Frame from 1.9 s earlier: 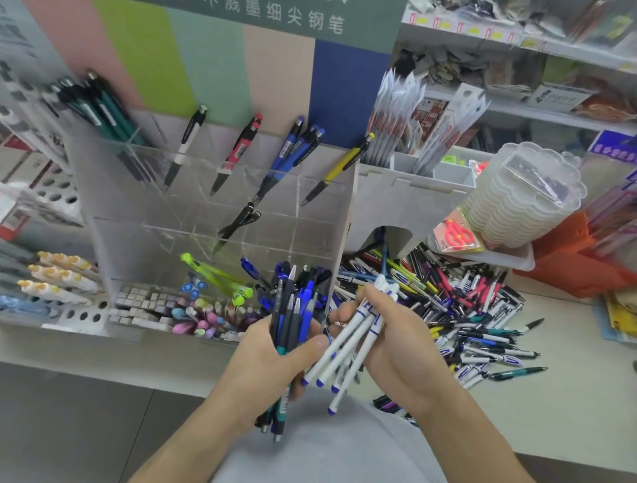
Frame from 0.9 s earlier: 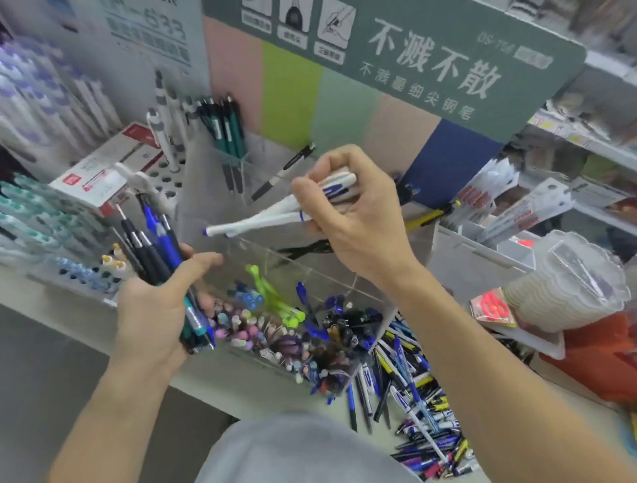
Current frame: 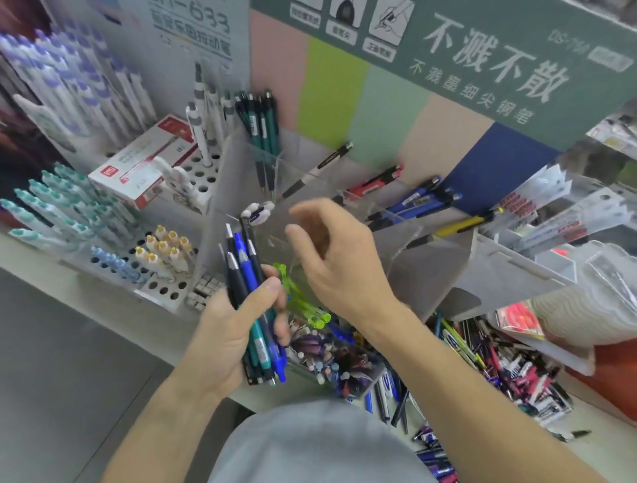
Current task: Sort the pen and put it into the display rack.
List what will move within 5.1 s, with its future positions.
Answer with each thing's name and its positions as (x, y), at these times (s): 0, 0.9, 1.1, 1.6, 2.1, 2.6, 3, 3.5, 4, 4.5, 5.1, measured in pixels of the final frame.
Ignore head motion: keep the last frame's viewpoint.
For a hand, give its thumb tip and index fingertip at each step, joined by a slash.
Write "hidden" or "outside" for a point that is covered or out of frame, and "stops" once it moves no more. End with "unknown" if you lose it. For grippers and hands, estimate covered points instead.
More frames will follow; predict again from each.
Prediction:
bunch of teal, blue and black pens: (253, 302) (380, 405) (370, 402) (362, 376) (378, 402) (379, 404) (371, 402) (296, 358) (286, 367) (231, 351) (268, 368)
pair of translucent blue pens: (254, 284) (398, 420) (429, 410) (481, 351) (401, 413) (405, 416) (403, 429) (414, 300) (348, 283) (242, 245) (215, 266)
bunch of teal and black pens: (257, 339) (369, 434) (359, 430) (357, 401) (365, 436) (365, 437) (355, 435) (291, 384) (280, 398) (238, 370) (265, 389)
left hand: (285, 280)/(280, 278) (420, 399)/(420, 376) (401, 398)/(403, 373) (381, 361)/(388, 335) (411, 388)/(407, 380) (404, 400)/(422, 381) (395, 401)/(409, 386) (332, 344)/(332, 326) (315, 348)/(305, 353) (249, 321)/(256, 328) (294, 347)/(304, 356)
right hand: (293, 228)/(293, 213) (409, 366)/(409, 334) (462, 357)/(467, 351) (456, 416)/(489, 424) (402, 374)/(415, 343) (412, 380)/(413, 336) (408, 390)/(419, 381) (455, 294)/(447, 278) (371, 270)/(368, 261) (249, 246)/(246, 233) (281, 311)/(288, 271)

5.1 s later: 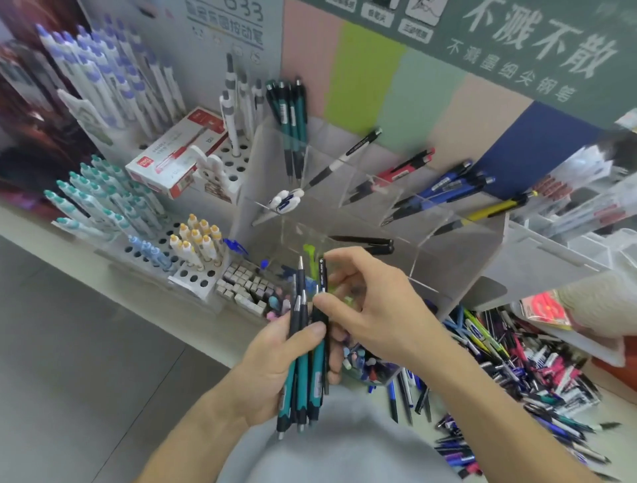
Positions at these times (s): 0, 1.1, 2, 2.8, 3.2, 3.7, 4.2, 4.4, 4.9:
bunch of teal, blue and black pens: (305, 349) (371, 395) (357, 373) (367, 371) (336, 303) (312, 280) (299, 280) (301, 275) (303, 287)
bunch of teal and black pens: (303, 368) (375, 411) (365, 411) (416, 398) (383, 316) (393, 262) (318, 107) (297, 104) (284, 103)
black capped pen: hidden hidden hidden hidden (326, 278) (317, 276) (309, 285) (311, 280) (314, 272)
blue pen with black grip: hidden hidden (350, 330) (360, 333) (319, 292) (300, 273) (287, 264) (290, 259) (292, 267)
left hand: (329, 329)/(339, 338) (368, 339)/(397, 366) (396, 342)/(390, 342) (402, 346)/(385, 358) (359, 278)/(354, 303) (332, 247)/(337, 273) (328, 259)/(330, 251) (323, 253)/(331, 247) (322, 265)/(337, 259)
right hand: (315, 294)/(320, 256) (369, 387)/(380, 338) (382, 369)/(377, 362) (395, 319)/(374, 302) (389, 336)/(374, 321) (416, 261)/(406, 261) (305, 100)/(324, 90) (281, 81)/(287, 48) (285, 110)/(281, 69)

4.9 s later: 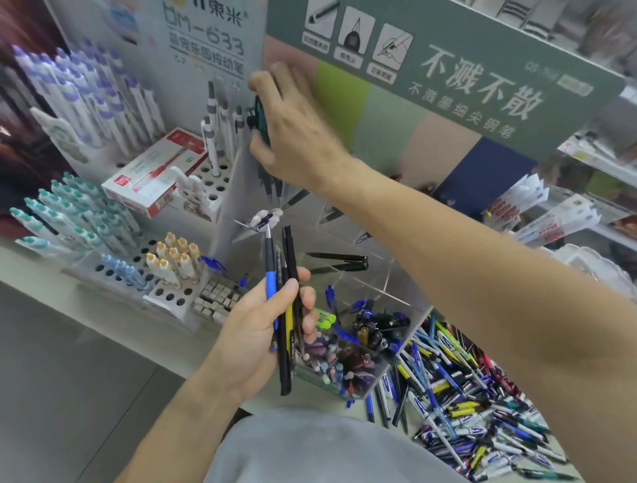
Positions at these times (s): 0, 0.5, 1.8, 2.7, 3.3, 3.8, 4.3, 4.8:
bunch of teal, blue and black pens: (282, 304) (279, 313) (287, 278) (341, 277) (312, 279) (305, 281) (327, 247) hidden
bunch of teal and black pens: (263, 129) (275, 150) stops
yellow and black pen: (289, 319) (284, 330) (316, 302) (499, 228) (455, 237) stops
slim black pen: hidden hidden (308, 307) (473, 252) (448, 248) (343, 252) stops
black capped pen: (292, 289) (291, 296) (283, 273) (342, 266) (310, 273) (305, 274) (337, 240) (369, 247)
blue pen with black grip: (271, 284) (266, 295) (262, 274) (329, 272) (302, 278) (293, 281) (314, 248) (295, 215)
left hand: (300, 282)/(314, 275) (294, 293)/(308, 285) (293, 268)/(295, 258) (350, 275)/(368, 268) (321, 286)/(338, 273) (315, 290)/(329, 274) (323, 256)/(335, 246) (304, 217)/(306, 218)
right hand: (263, 135)/(259, 98) (285, 132)/(283, 108) (351, 328)/(344, 319) (531, 210)/(530, 212) (492, 235)/(521, 244) (355, 259)/(361, 252) (363, 250)/(373, 238) (390, 237)/(398, 232)

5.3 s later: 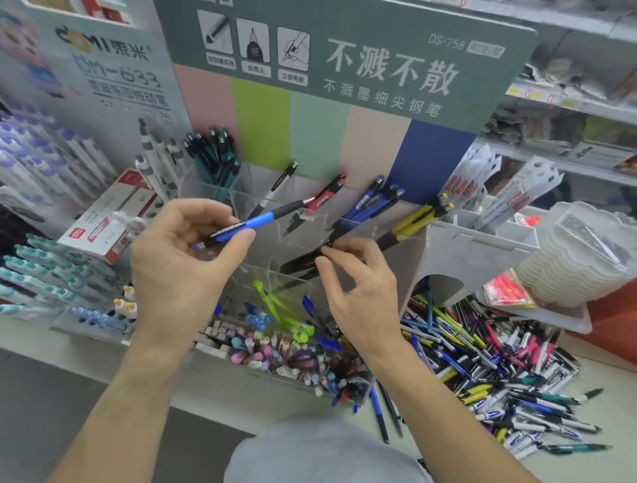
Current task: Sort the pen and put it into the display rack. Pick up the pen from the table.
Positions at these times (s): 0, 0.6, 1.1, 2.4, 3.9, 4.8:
blue pen with black grip: (251, 223) (377, 196) (347, 201) stops
bunch of assorted pens: hidden hidden (461, 423) (432, 418) (434, 404) (469, 391)
left hand: (251, 230)/(233, 209) (372, 197)/(386, 184) (454, 352)/(468, 349) (437, 432)/(413, 400) (474, 418)/(459, 427) (521, 423)/(510, 411)
right hand: (324, 258)/(326, 248) (444, 245)/(452, 237) (464, 424)/(481, 416) (450, 424)/(468, 455) (452, 412)/(452, 419) (487, 362)/(493, 329)

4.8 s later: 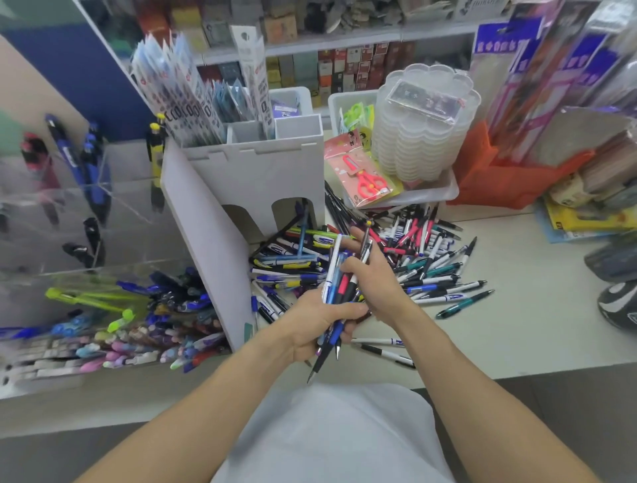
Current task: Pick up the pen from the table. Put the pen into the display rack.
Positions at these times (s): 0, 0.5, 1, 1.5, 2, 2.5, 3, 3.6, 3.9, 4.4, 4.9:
bunch of assorted pens: (338, 299) (332, 316) (328, 331) (311, 325) (296, 334) (279, 349) (183, 359) (47, 330) (63, 327) (122, 338) (131, 361)
blue pen with black grip: (331, 341) (333, 362) (320, 374) (335, 359) (325, 323) (300, 343) (222, 300) (48, 171) (74, 179) (74, 167) (74, 167)
translucent blue pen: hidden hidden hidden hidden hidden (274, 325) (167, 331) outside (10, 305) (72, 321) (126, 350)
pair of slim dark pens: hidden hidden hidden hidden hidden hidden (184, 337) (12, 306) (35, 306) (111, 350) hidden
left hand: (367, 312)/(360, 305) (359, 326)/(361, 326) (353, 352)/(349, 349) (323, 314)/(340, 315) (316, 343)/(326, 323) (292, 346)/(309, 337) (188, 356)/(201, 372) (22, 318)/(55, 300) (28, 320)/(66, 296) (102, 332)/(127, 320) (108, 329)/(150, 345)
right hand: (343, 266)/(345, 232) (328, 263)/(325, 240) (339, 274)/(337, 265) (321, 332)/(320, 299) (317, 291)/(319, 283) (279, 317)/(280, 285) (224, 282)/(239, 246) (54, 125)/(45, 108) (78, 166)/(66, 120) (41, 302)/(36, 266) (122, 301)/(114, 270)

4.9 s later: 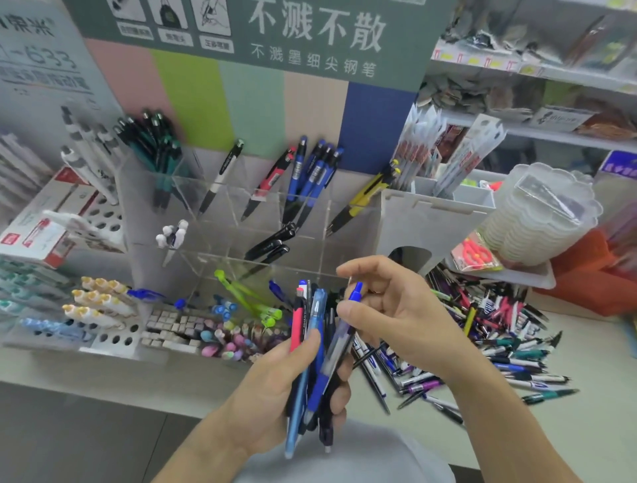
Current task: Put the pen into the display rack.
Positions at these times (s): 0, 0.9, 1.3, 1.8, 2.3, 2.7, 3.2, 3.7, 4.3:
bunch of assorted pens: (311, 364) (308, 374) (229, 366) (146, 385) (217, 365) (254, 366) (257, 367) (250, 351) (249, 367)
translucent blue pen: (333, 354) (333, 378) (301, 304) (168, 296) stops
pair of slim dark pens: hidden hidden hidden hidden hidden hidden hidden (265, 312) (281, 315)
left hand: (332, 332)/(356, 356) (319, 349)/(348, 367) (259, 343)/(263, 374) (167, 370)/(183, 378) (241, 346)/(255, 341) (274, 351)/(294, 359) (276, 350)/(285, 358) (279, 353)/(275, 360) (277, 383)/(294, 355)
right hand: (339, 308)/(338, 279) (322, 339)/(318, 325) (318, 277)/(325, 265) (169, 279)/(168, 271) (238, 322)/(231, 300) (265, 328)/(252, 302) (251, 323)/(242, 287) (268, 289)/(255, 274) (286, 270)/(286, 271)

